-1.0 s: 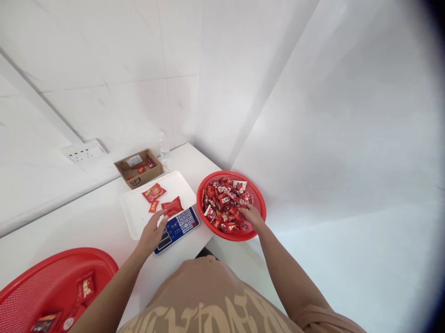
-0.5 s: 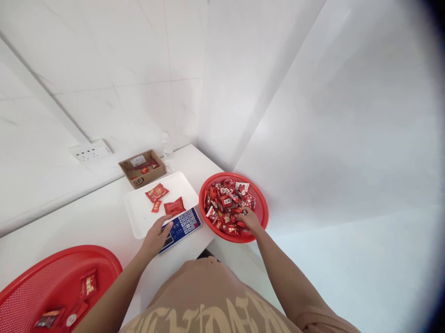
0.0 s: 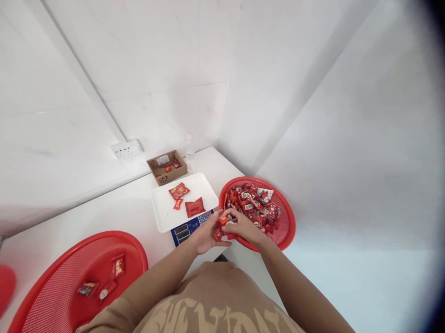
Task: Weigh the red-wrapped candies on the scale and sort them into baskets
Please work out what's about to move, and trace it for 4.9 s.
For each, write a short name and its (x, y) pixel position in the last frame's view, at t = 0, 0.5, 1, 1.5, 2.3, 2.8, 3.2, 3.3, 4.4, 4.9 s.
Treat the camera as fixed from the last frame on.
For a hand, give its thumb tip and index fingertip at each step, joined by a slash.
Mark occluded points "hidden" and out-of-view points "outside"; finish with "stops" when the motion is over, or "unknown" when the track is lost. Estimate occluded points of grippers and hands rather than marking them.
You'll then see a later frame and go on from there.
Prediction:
small orange-red candy: (178, 203) (178, 203) hidden hidden (173, 201) stops
bunch of small red candies: (222, 228) (205, 226) (178, 210) (180, 214) (181, 212) hidden hidden hidden (175, 211) (175, 211)
left hand: (218, 213)/(224, 213) (205, 213)/(208, 214) (174, 197)/(176, 192) (183, 213)/(178, 200) (183, 218)/(178, 206) (191, 205)/(182, 191) (194, 204)/(189, 193) (194, 204)/(190, 195) (130, 242)/(115, 228) (83, 231)/(67, 228)
right hand: (224, 227)/(224, 218) (213, 224)/(213, 212) (240, 219)/(243, 212) (240, 230)/(242, 221) stops

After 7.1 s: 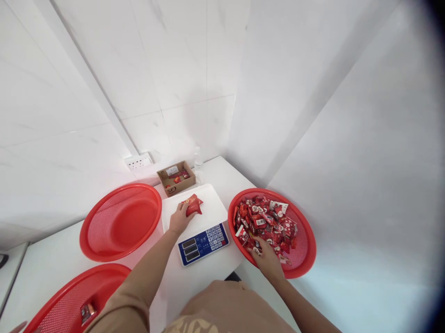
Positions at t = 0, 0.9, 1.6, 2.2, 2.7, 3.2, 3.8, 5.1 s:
red and gold snack packet: (188, 202) (188, 202) (149, 203) (125, 224) stops
plain red snack packet: (194, 205) (143, 213) stops
bunch of small red candies: (186, 211) (130, 239) stops
bunch of red and white candies: hidden hidden hidden hidden hidden (283, 234) (218, 227) (190, 206)
left hand: (195, 211)/(190, 205) (187, 215)/(189, 209) (151, 207)/(146, 198) (195, 226)/(192, 213) (207, 235)/(207, 224) (213, 238)/(214, 228) (214, 217)/(227, 223) (201, 217)/(196, 206)
right hand: (252, 247)/(252, 237) (252, 247)/(252, 237) (251, 246)/(252, 236) (257, 220)/(265, 216) unknown

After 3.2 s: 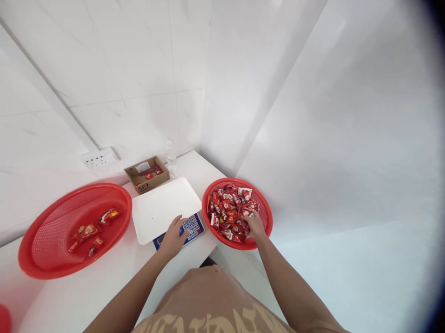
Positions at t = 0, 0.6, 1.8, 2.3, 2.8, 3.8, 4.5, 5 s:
bunch of red and white candies: (248, 215) (190, 217) (164, 202) stops
long pink candy packet: hidden hidden hidden hidden hidden (244, 218) (203, 226) (161, 210)
left hand: (188, 229)/(188, 220) (187, 209)/(200, 212) (176, 211)/(170, 202) (175, 222)/(172, 213) (167, 241)/(168, 234) (179, 242)/(180, 235) (204, 221)/(210, 226) (160, 208)/(166, 208)
right hand: (242, 215)/(247, 208) (188, 227)/(185, 206) unknown

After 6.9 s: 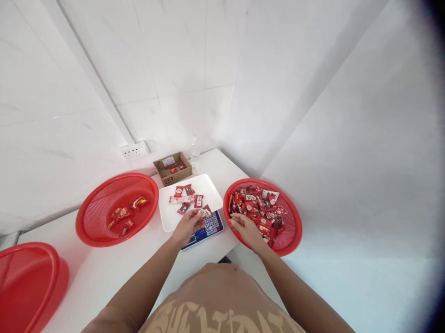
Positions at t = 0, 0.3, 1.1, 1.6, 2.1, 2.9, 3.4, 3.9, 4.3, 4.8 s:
red plastic basket: (24, 289) (24, 289) (103, 232) (120, 220) stops
red plastic basket: (118, 209) (118, 209) (95, 240) (70, 276) stops
red and gold snack packet: (122, 213) (122, 213) (100, 268) (81, 317) stops
bunch of red and white candies: (188, 197) (188, 197) (188, 197) (188, 197) (188, 197) (194, 197) (147, 195) (141, 215) stops
long pink candy packet: (181, 199) (181, 199) (181, 199) (181, 199) (181, 199) (160, 199) (148, 199) (142, 219) stops
pair of red and white candies: (204, 213) (195, 207) (195, 207) (195, 207) (195, 207) (195, 207) (195, 207) (195, 207) (196, 197) (137, 213)
left hand: (203, 212)/(202, 210) (169, 208)/(163, 200) unknown
right hand: (231, 222)/(229, 216) (249, 230)/(247, 226) (248, 232)/(246, 227) (249, 232)/(246, 227) (248, 232)/(246, 227) (249, 232)/(246, 229) (249, 232)/(245, 229) (249, 232)/(245, 229) (250, 232)/(245, 229) (252, 228)/(251, 221)

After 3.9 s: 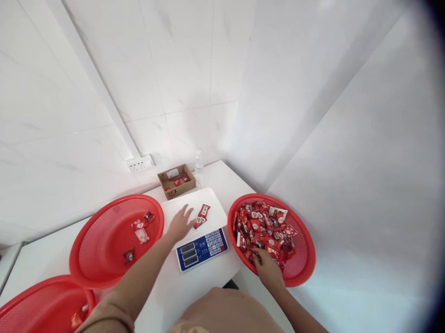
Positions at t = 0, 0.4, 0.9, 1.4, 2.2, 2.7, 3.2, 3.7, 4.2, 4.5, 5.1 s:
pair of red and white candies: (199, 222) (200, 214) (138, 229) (139, 252) stops
bunch of dark red candies: hidden hidden hidden hidden hidden hidden hidden (262, 227) (211, 227) (200, 208) (200, 208)
left hand: (194, 219)/(191, 209) (201, 215)/(203, 211) (145, 225)/(140, 220) (190, 232)/(185, 222) (197, 249)/(198, 240) (207, 259)/(206, 248) (205, 255)/(205, 245) (222, 248)/(222, 241) (207, 224)/(210, 225) (191, 219)/(184, 218) (196, 232)/(196, 233)
right hand: (256, 255)/(251, 250) (256, 255)/(251, 250) (259, 249)/(258, 242) (257, 263)/(262, 237) (256, 261)/(263, 244) (255, 259)/(261, 248) (273, 252)/(269, 246) (260, 227)/(260, 222) (209, 226)/(212, 215) (216, 217)/(218, 202) (252, 225)/(252, 216)

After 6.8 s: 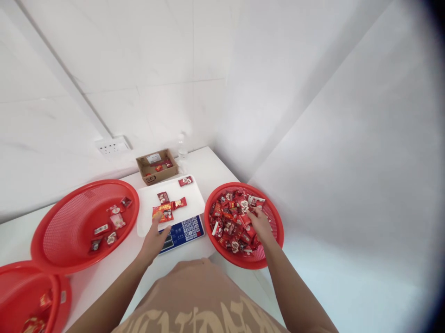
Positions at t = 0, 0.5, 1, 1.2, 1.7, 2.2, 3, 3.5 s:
pair of red candies: (246, 219) (192, 208) (187, 210) (186, 207) (187, 203) stops
left hand: (168, 224)/(163, 213) (166, 233)/(164, 220) (168, 231)/(167, 215) (168, 233)/(167, 217) (172, 231)/(172, 215) (177, 211)/(179, 202) (181, 224)/(180, 211) (191, 215)/(185, 197)
right hand: (247, 210)/(246, 208) (195, 202)/(193, 194) (185, 195)/(179, 189) (181, 194)/(178, 188) (199, 211)/(194, 204) (205, 227)/(199, 218) (210, 224)/(207, 212) (211, 243)/(214, 224)

